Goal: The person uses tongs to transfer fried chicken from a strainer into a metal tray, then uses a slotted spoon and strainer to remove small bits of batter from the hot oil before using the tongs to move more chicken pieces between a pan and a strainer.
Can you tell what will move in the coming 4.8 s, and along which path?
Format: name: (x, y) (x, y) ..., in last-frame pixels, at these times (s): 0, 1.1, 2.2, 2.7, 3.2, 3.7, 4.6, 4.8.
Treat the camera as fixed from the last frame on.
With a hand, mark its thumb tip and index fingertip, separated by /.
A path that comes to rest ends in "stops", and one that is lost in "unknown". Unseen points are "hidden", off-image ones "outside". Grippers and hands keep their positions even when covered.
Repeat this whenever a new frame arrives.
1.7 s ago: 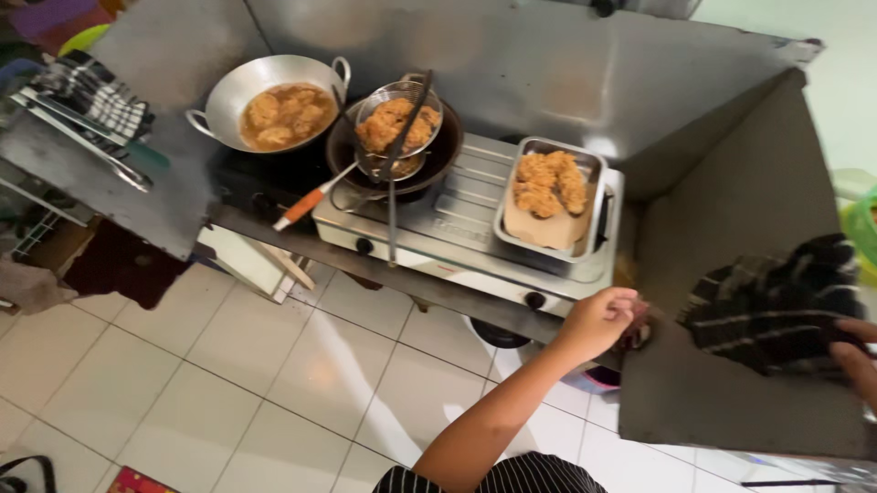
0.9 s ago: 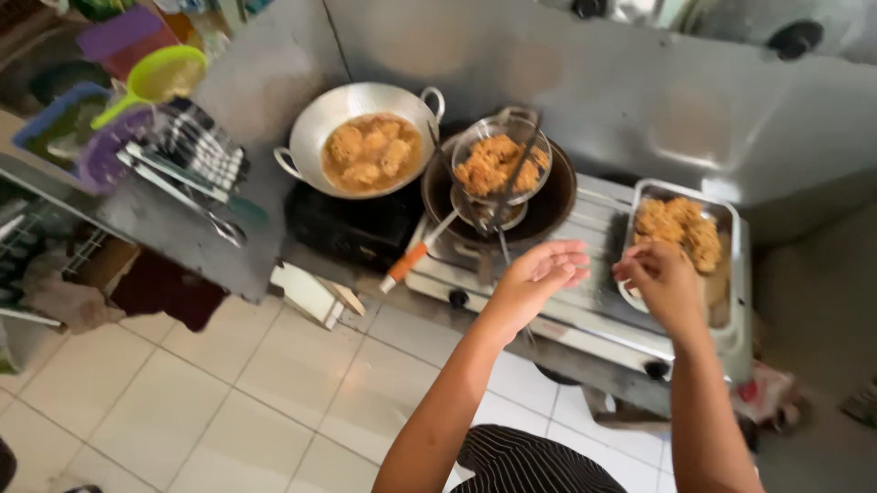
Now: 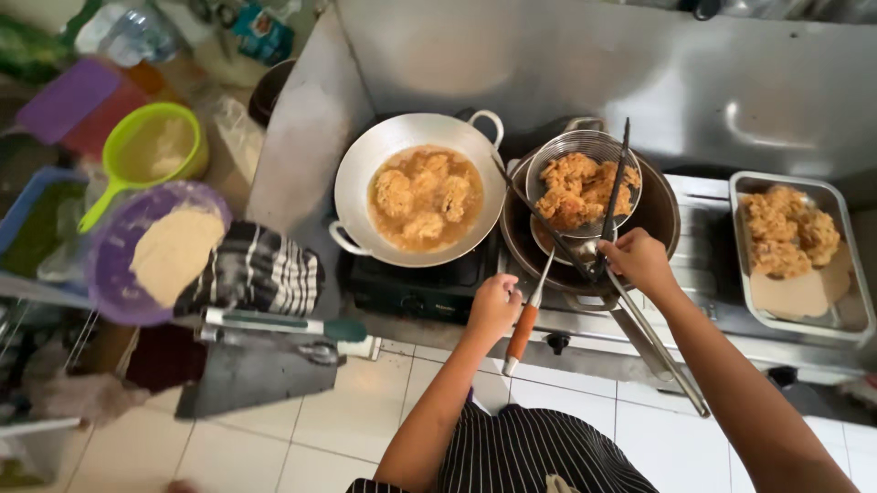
black tongs: (603, 226) (525, 169) (542, 152) (542, 151) (537, 138) (513, 135) (530, 137) (561, 140)
wire strainer with orange handle: (582, 185) (510, 139) (499, 136) (497, 129) (499, 119) (491, 113) (502, 96) (522, 97)
fried chicken piece: (615, 183) (615, 183) (615, 183) (530, 131) (531, 125) (525, 124) (559, 118) (581, 119)
fried chicken piece: (570, 173) (570, 173) (570, 173) (485, 120) (487, 108) (483, 102) (495, 87) (513, 88)
fried chicken piece: (563, 205) (563, 205) (563, 205) (482, 154) (483, 142) (476, 134) (498, 119) (517, 118)
left hand: (517, 291)/(514, 280) (505, 282)/(496, 284) (484, 270)/(475, 280) (484, 271)/(476, 279) (478, 265)/(468, 271) (472, 257)/(463, 264) (470, 252)/(463, 259) (479, 252)/(471, 258)
right hand: (600, 244)/(622, 249) (571, 220)/(583, 222) (602, 238)/(620, 219) (600, 228)/(627, 196) (600, 210)/(632, 184) (583, 218)/(617, 191) (608, 243)/(637, 231) (624, 248)/(650, 235)

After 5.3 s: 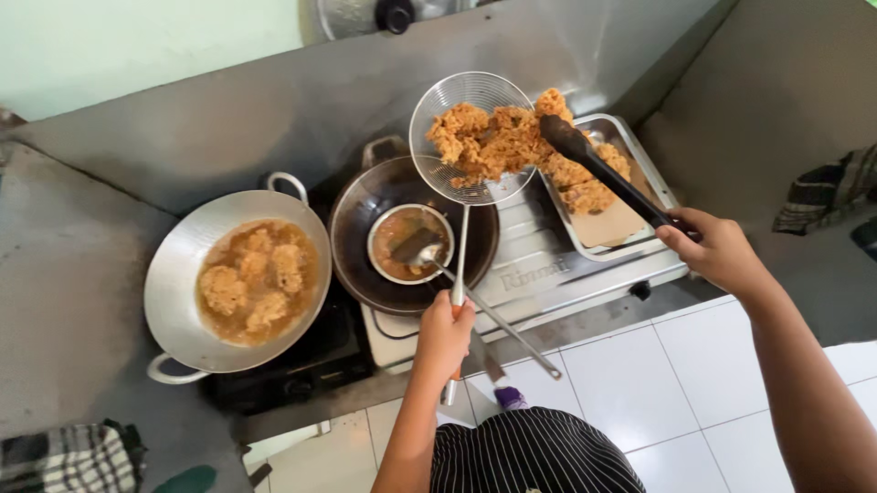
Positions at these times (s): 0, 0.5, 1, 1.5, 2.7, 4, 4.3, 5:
black tongs: (612, 178) (699, 213) (689, 225) (710, 218) (632, 195) (640, 209) (670, 216) (687, 194)
wire strainer with orange handle: (474, 138) (504, 145) (536, 148) (548, 144) (583, 163) (574, 161) (570, 156) (581, 149)
fried chicken piece: (552, 111) (647, 168) (637, 199) (650, 200) stops
fried chicken piece: (513, 137) (541, 137) (572, 142) (588, 138) (614, 163) (604, 164) (602, 159) (614, 150)
fried chicken piece: (458, 130) (490, 138) (524, 140) (537, 136) (574, 150) (561, 149) (558, 145) (571, 141)
fried chicken piece: (480, 159) (509, 164) (542, 168) (561, 163) (591, 181) (581, 182) (580, 177) (589, 171)
left hand: (472, 301)/(466, 310) (525, 306)/(515, 317) (550, 301)/(541, 314) (559, 299)/(550, 312) (579, 315)/(567, 327) (577, 315)/(564, 326) (577, 311)/(563, 321) (594, 306)/(583, 320)
right hand: (662, 232)/(668, 222) (745, 257)/(752, 246) (731, 262)/(742, 257) (750, 259)/(775, 247) (674, 242)/(699, 195) (666, 265)/(712, 220) (708, 273)/(758, 228) (722, 250)/(769, 193)

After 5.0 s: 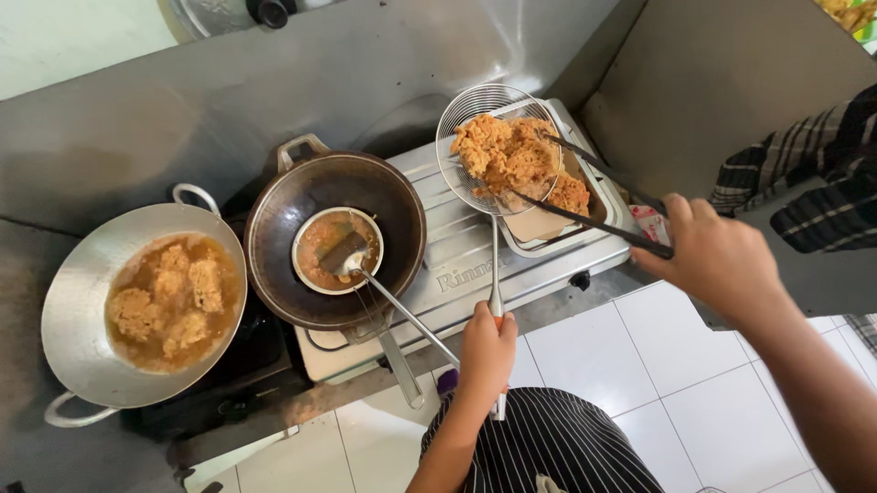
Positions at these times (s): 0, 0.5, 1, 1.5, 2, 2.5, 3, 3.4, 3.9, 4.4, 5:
black tongs: (600, 197) (594, 165) (589, 165) (591, 164) (596, 178) (616, 176) (621, 173) (620, 178) (620, 184) (638, 188) (602, 212)
wire strainer with orange handle: (497, 149) (510, 142) (509, 147) (497, 152) (491, 154) (500, 150) (499, 151) (491, 147) (479, 146) (443, 143) (431, 148)
fried chicken piece: (530, 151) (545, 151) (545, 157) (534, 161) (528, 156) (539, 153) (536, 155) (533, 156) (530, 162) (551, 159) (544, 181)
fried chicken piece: (480, 142) (493, 134) (494, 138) (479, 144) (475, 146) (485, 144) (483, 144) (474, 140) (463, 138) (425, 138) (414, 144)
fried chicken piece: (507, 171) (516, 167) (517, 171) (506, 175) (502, 174) (510, 172) (510, 174) (503, 172) (492, 166) (458, 162) (448, 165)
left hand: (510, 312)/(500, 326) (513, 310)/(502, 321) (513, 310)/(505, 323) (508, 311)/(499, 327) (505, 309)/(495, 323) (513, 307)/(503, 322) (510, 308)/(500, 322) (505, 305)/(495, 317) (498, 301)/(491, 310) (474, 297)/(469, 304) (468, 298)/(463, 305)
right hand: (630, 256)/(677, 198) (667, 203)/(668, 147) (655, 198)/(659, 144) (666, 199)/(669, 144) (651, 221)/(667, 166) (677, 226)/(689, 169) (690, 224)/(703, 168) (686, 225)/(706, 176) (684, 229)/(705, 184) (713, 236)/(736, 200) (664, 254)/(669, 224)

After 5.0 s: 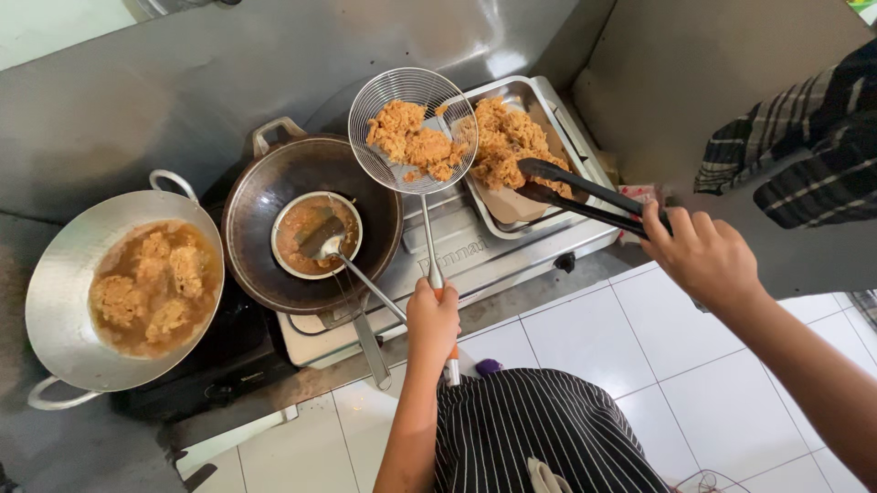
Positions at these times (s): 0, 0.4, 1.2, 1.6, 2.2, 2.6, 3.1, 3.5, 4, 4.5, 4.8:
black tongs: (586, 196) (586, 218) (587, 227) (602, 178) (566, 161) (567, 156) (566, 154) (564, 146) (566, 134) (575, 140) (570, 145)
wire strainer with orange handle: (412, 131) (415, 135) (423, 130) (450, 126) (488, 127) (498, 124) (498, 133) stops
fried chicken piece: (515, 162) (515, 178) (509, 204) stops
fried chicken piece: (395, 127) (398, 130) (405, 125) (431, 119) (470, 121) (479, 117) (478, 124) (486, 125) (487, 122) (496, 117) (496, 116)
fried chicken piece: (430, 149) (433, 152) (439, 149) (465, 147) (499, 151) (506, 149) (505, 154) (512, 159) (498, 159) stops
left hand: (452, 284)/(448, 291) (452, 286)/(447, 293) (458, 284)/(452, 292) (472, 285)/(463, 297) (494, 296)/(483, 302) (498, 295)/(487, 300) (498, 298)/(488, 305) stops
right hand: (648, 238)/(653, 208) (641, 261)/(648, 231) (645, 270)/(648, 225) (653, 233)/(681, 177) (610, 208)/(636, 156) (608, 198)/(634, 149) (605, 203)/(635, 133) (600, 191)/(630, 132) (610, 178)/(634, 123) (614, 188)/(641, 134) (607, 188)/(630, 144)

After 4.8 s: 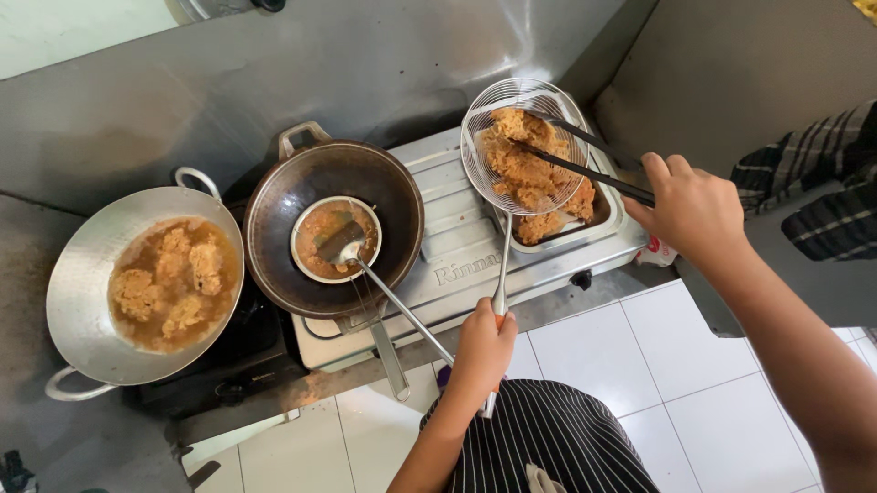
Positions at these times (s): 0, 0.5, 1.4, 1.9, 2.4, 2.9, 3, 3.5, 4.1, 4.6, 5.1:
black tongs: (589, 159) (590, 157) (594, 188) (606, 192) (607, 178) (581, 171) (581, 170) (590, 159) (623, 149) (619, 144) (617, 145)
wire strainer with orange handle: (523, 147) (505, 145) (443, 133) (444, 130) (487, 120) (524, 125) (525, 124) (513, 126) (459, 121) (447, 109) (464, 109)
fried chicken piece: (518, 127) (522, 124) (531, 161) (533, 168) stops
fried chicken piece: (522, 170) (509, 168) (450, 155) (451, 153) (489, 143) (517, 143) (518, 142) (526, 136) (555, 106) (573, 114) (553, 122)
left hand: (512, 312)/(501, 317) (498, 311)/(487, 316) (466, 295)/(459, 306) (466, 296)/(459, 303) (492, 295)/(480, 305) (511, 306)/(498, 308) (511, 306)/(499, 309) (503, 305)/(491, 306) (471, 294)/(461, 296) (468, 284)/(460, 292) (478, 278)/(466, 280)
right hand: (625, 203)/(650, 160) (634, 206)/(662, 163) (636, 235)/(653, 202) (646, 243)/(673, 200) (647, 235)/(681, 188) (621, 220)/(653, 177) (622, 219)/(654, 178) (629, 212)/(658, 177) (651, 203)/(691, 168) (646, 189)/(671, 180) (641, 189)/(670, 180)

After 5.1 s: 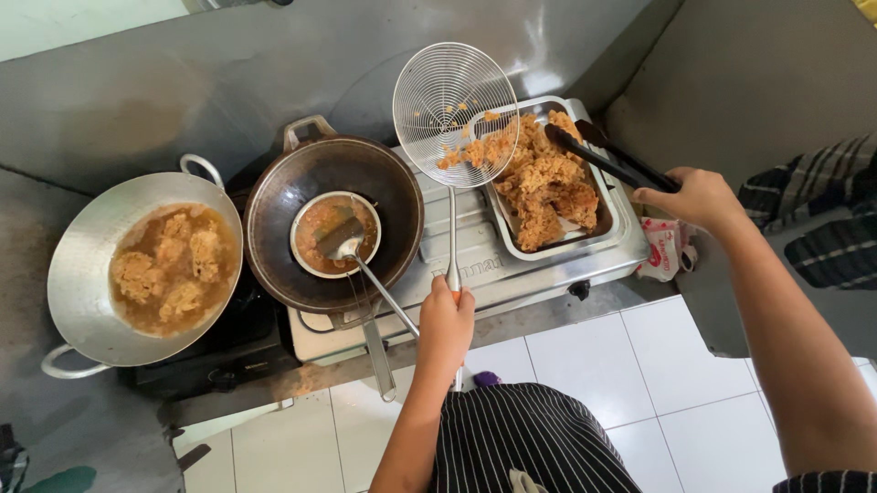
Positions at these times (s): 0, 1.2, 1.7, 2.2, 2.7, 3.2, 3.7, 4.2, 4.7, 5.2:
black tongs: (614, 155) (578, 168) (592, 171) (602, 169) (606, 166) (549, 160) (467, 164) (371, 211) (286, 253) (264, 245)
wire strainer with orange handle: (455, 116) (492, 107) (466, 110) (447, 114) (443, 117) (414, 124) (337, 165) (260, 224) (255, 226) (265, 201)
left hand: (466, 286)/(454, 287) (481, 292)/(466, 286) (468, 289)/(452, 281) (457, 287)/(442, 283) (457, 290)/(443, 287) (456, 291)/(455, 302) (409, 321)/(410, 333) (309, 373)/(312, 386) (284, 369)/(284, 379) (292, 337)/(295, 347)
right hand: (637, 199)/(667, 191) (616, 212)/(640, 173) (632, 217)/(655, 174) (637, 219)/(661, 185) (636, 217)/(668, 182) (589, 211)/(605, 190) (520, 216)/(526, 212) (417, 268)/(432, 271) (317, 308)/(352, 270) (300, 286)/(329, 252)

